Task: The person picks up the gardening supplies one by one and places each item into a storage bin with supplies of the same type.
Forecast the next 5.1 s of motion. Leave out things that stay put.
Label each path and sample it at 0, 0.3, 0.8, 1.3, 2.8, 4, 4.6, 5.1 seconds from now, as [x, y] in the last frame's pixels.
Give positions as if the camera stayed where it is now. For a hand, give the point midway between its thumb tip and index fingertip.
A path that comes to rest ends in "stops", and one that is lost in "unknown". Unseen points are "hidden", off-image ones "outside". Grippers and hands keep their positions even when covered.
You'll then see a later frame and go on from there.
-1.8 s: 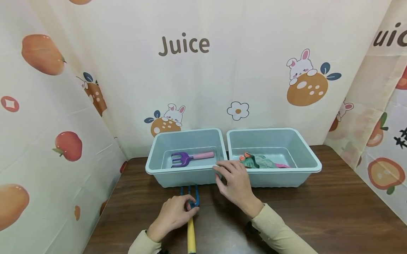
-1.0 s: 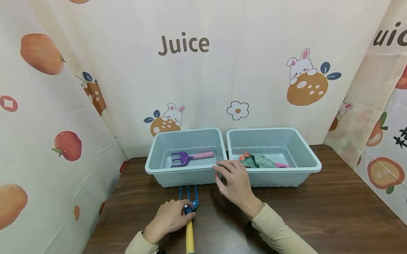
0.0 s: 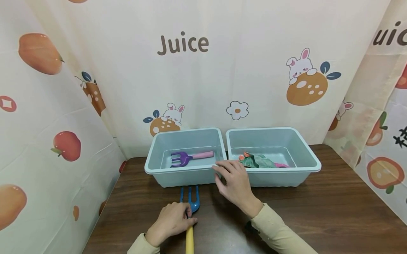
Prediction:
blue hand rake with yellow handle: [190, 219] [190, 220] [190, 219] [191, 218] [189, 218] [183, 214] [180, 215] [179, 211]
left hand: [193, 222] [193, 222] [194, 222] [194, 220] [193, 218] [189, 213] [186, 213] [185, 210]

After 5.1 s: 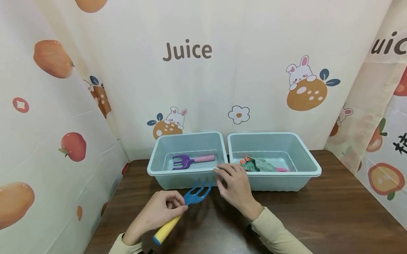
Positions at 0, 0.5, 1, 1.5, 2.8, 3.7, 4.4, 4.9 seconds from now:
blue hand rake with yellow handle: [180, 212] [180, 207] [181, 207] [180, 199] [184, 182] [186, 175] [187, 168] [188, 165]
left hand: [186, 211] [185, 206] [186, 206] [185, 199] [188, 180] [189, 174] [189, 167] [189, 163]

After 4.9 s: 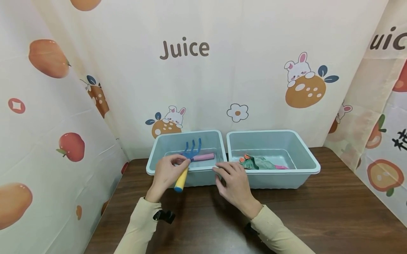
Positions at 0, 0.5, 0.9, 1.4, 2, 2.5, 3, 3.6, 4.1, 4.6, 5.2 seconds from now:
blue hand rake with yellow handle: [186, 164] [186, 158] [185, 157] [185, 156] [186, 153] [186, 155] [188, 157] [191, 161] stops
left hand: [188, 161] [187, 156] [187, 155] [186, 154] [185, 151] [185, 152] [185, 152] [186, 151] [192, 156] [201, 166] [202, 176]

